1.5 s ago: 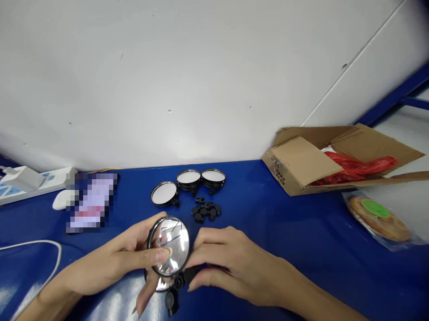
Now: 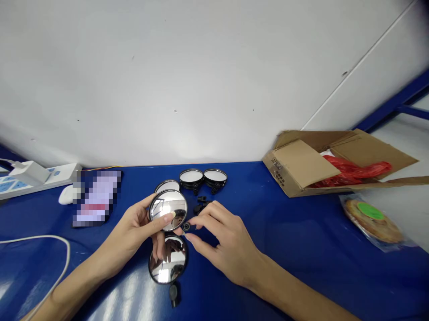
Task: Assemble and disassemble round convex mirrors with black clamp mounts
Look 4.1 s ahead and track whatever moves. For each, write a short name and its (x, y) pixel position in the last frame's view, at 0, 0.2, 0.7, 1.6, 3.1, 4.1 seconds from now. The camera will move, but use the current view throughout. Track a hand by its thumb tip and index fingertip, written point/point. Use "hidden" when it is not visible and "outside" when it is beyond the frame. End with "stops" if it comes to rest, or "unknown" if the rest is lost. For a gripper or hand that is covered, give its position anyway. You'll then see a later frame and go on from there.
round convex mirror: (168, 210) (164, 206) (167, 180) (166, 188) stops
round convex mirror: (168, 259) (168, 259) (168, 259) (168, 259) (175, 239) (171, 246)
black clamp mount: (174, 294) (174, 294) (174, 294) (174, 294) (196, 237) (195, 248)
left hand: (179, 210)/(178, 205) (174, 207)/(173, 203) (154, 190)/(151, 191) (155, 195)/(150, 190) (183, 247)/(192, 218) (172, 255)/(193, 227)
right hand: (190, 230)/(190, 227) (182, 225)/(184, 220) (176, 191)/(181, 195) (176, 197)/(179, 194) (194, 244)/(200, 240) (185, 252)/(194, 248)

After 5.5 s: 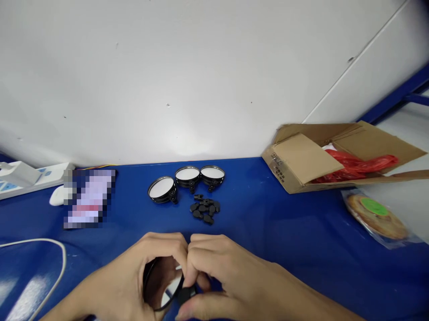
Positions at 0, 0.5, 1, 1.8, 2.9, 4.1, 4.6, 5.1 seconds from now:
round convex mirror: (163, 282) (163, 285) (154, 261) (159, 255) (161, 252) (210, 171) stops
black clamp mount: (187, 295) (187, 297) (195, 267) (205, 210) hidden hidden hidden hidden
left hand: (165, 320)/(181, 292) outside/(182, 293) (146, 293)/(167, 273) (159, 277)/(186, 264) (180, 270)/(188, 223) (185, 252)/(188, 217) (185, 249)/(189, 221) (156, 204)/(157, 202)
right hand: outside/(195, 296) outside/(197, 296) (186, 296)/(201, 271) (206, 210)/(204, 209) (189, 254)/(178, 255) (218, 180)/(213, 180) (219, 183)/(212, 174) (204, 212)/(197, 212)

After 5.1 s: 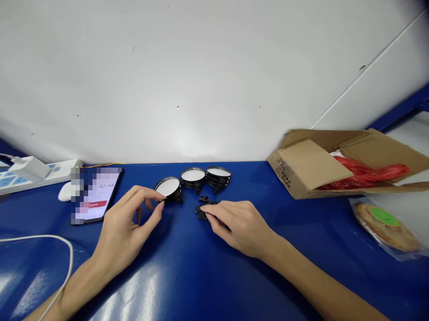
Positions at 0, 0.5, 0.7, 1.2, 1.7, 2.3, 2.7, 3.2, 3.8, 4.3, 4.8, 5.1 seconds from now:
round convex mirror: (168, 187) (168, 187) (168, 187) (168, 187) (168, 187) (163, 184) (189, 210) (181, 220) (169, 217) (170, 217) (173, 226) (181, 245)
black clamp mount: hidden hidden hidden hidden hidden hidden hidden hidden (218, 209) (208, 217) (208, 222) (200, 240)
left hand: (162, 203)/(163, 201) (163, 201)/(164, 195) (163, 202)/(164, 196) (163, 202)/(164, 196) (159, 202)/(170, 193) (151, 210)/(162, 206) (155, 252)/(186, 250) (179, 219)/(177, 195) (182, 216)/(177, 217) (179, 222)/(177, 219) (177, 230)/(187, 226) (178, 241)/(197, 247)
right hand: (210, 213)/(203, 213) (203, 229)/(195, 225) (205, 216)/(199, 202) (210, 209)/(204, 208) (215, 203)/(211, 202) (212, 202)/(203, 210) (199, 215)/(196, 237) (197, 227)/(205, 245) (213, 210)/(203, 209) (201, 225)/(201, 220) (202, 228)/(198, 217) (197, 244)/(191, 231)

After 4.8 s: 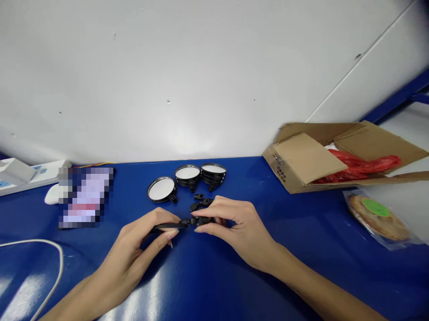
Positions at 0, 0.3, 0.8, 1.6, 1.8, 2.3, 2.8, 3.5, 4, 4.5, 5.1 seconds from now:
round convex mirror: (166, 226) (175, 245) (162, 227) (161, 251) (164, 249) (167, 245) (165, 229) (172, 227) (174, 243) stops
black clamp mount: (201, 220) (193, 240) (198, 220) (198, 233) (200, 234) (199, 230) (195, 226) (196, 233) (192, 262) (189, 266) (189, 266)
left hand: (170, 230)/(180, 226) (171, 242)/(191, 247) (170, 230)/(177, 229) (164, 242)/(184, 235) (161, 251)/(186, 243) (167, 246)/(187, 241) (177, 225)/(176, 206) (181, 242)/(179, 203) (169, 257)/(191, 227) (174, 232)/(182, 220) (151, 203)/(160, 196)
right hand: (195, 227)/(191, 216) (189, 244)/(184, 231) (197, 223)/(189, 215) (196, 237)/(190, 229) (196, 239)/(191, 230) (193, 238)/(191, 229) (191, 231)/(189, 223) (195, 234)/(195, 233) (204, 218)/(205, 228) (202, 216)/(199, 216) (201, 219)/(198, 219)

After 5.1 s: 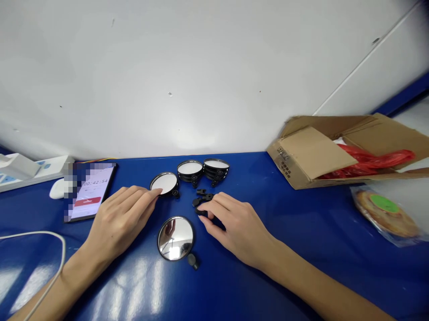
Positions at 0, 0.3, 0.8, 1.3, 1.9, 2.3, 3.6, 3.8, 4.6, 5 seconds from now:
round convex mirror: (164, 184) (163, 184) (169, 185) (188, 198) (172, 221) (156, 203) (162, 224) (161, 229) (167, 227) (167, 224)
black clamp mount: hidden hidden hidden hidden hidden (203, 211) (203, 222) (203, 229) (199, 230) (196, 233)
left hand: (154, 198)/(163, 191) (149, 201)/(166, 190) (147, 209)/(165, 203) unknown
right hand: (204, 214)/(201, 214) (203, 214)/(201, 215) (202, 212)/(198, 211) (195, 215)/(204, 234) (193, 229)/(199, 243) (204, 211)/(202, 211) (194, 232)/(198, 219) (192, 237)/(197, 226) (191, 238)/(192, 227) (191, 235)/(190, 231)

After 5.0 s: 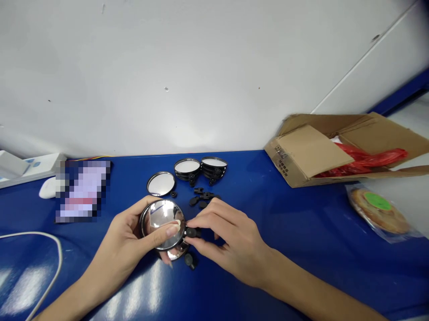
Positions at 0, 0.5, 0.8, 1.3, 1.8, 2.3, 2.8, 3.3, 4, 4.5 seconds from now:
round convex mirror: (174, 253) (174, 253) (172, 238) (157, 245) (155, 248) (155, 249) (157, 251) (156, 252) stops
round convex mirror: (163, 225) (190, 197) (197, 196) (189, 231) (188, 230) (191, 229) (192, 230) (190, 229) stops
black clamp mount: (190, 260) (190, 260) (189, 261) (172, 273) (168, 279) (167, 280) stops
black clamp mount: (192, 233) (210, 214) (215, 213) (204, 254) (204, 259) (205, 259) (205, 260) (205, 260) (204, 259) (207, 249)
left hand: (185, 229)/(176, 216) (184, 251)/(173, 189) (177, 262)/(179, 195) (154, 268)/(176, 206) (152, 273)/(179, 212) (154, 277)/(176, 213) (155, 280)/(179, 216) (156, 281)/(181, 214) (155, 280)/(179, 215) (165, 254)/(173, 205)
right hand: (188, 235)/(187, 231) (209, 210)/(214, 220) (214, 207)/(220, 217) (201, 242)/(212, 254) (198, 247)/(205, 251) (202, 250)/(206, 254) (200, 252)/(206, 255) (201, 250)/(205, 254) (199, 250)/(205, 255) (198, 238)/(209, 245)

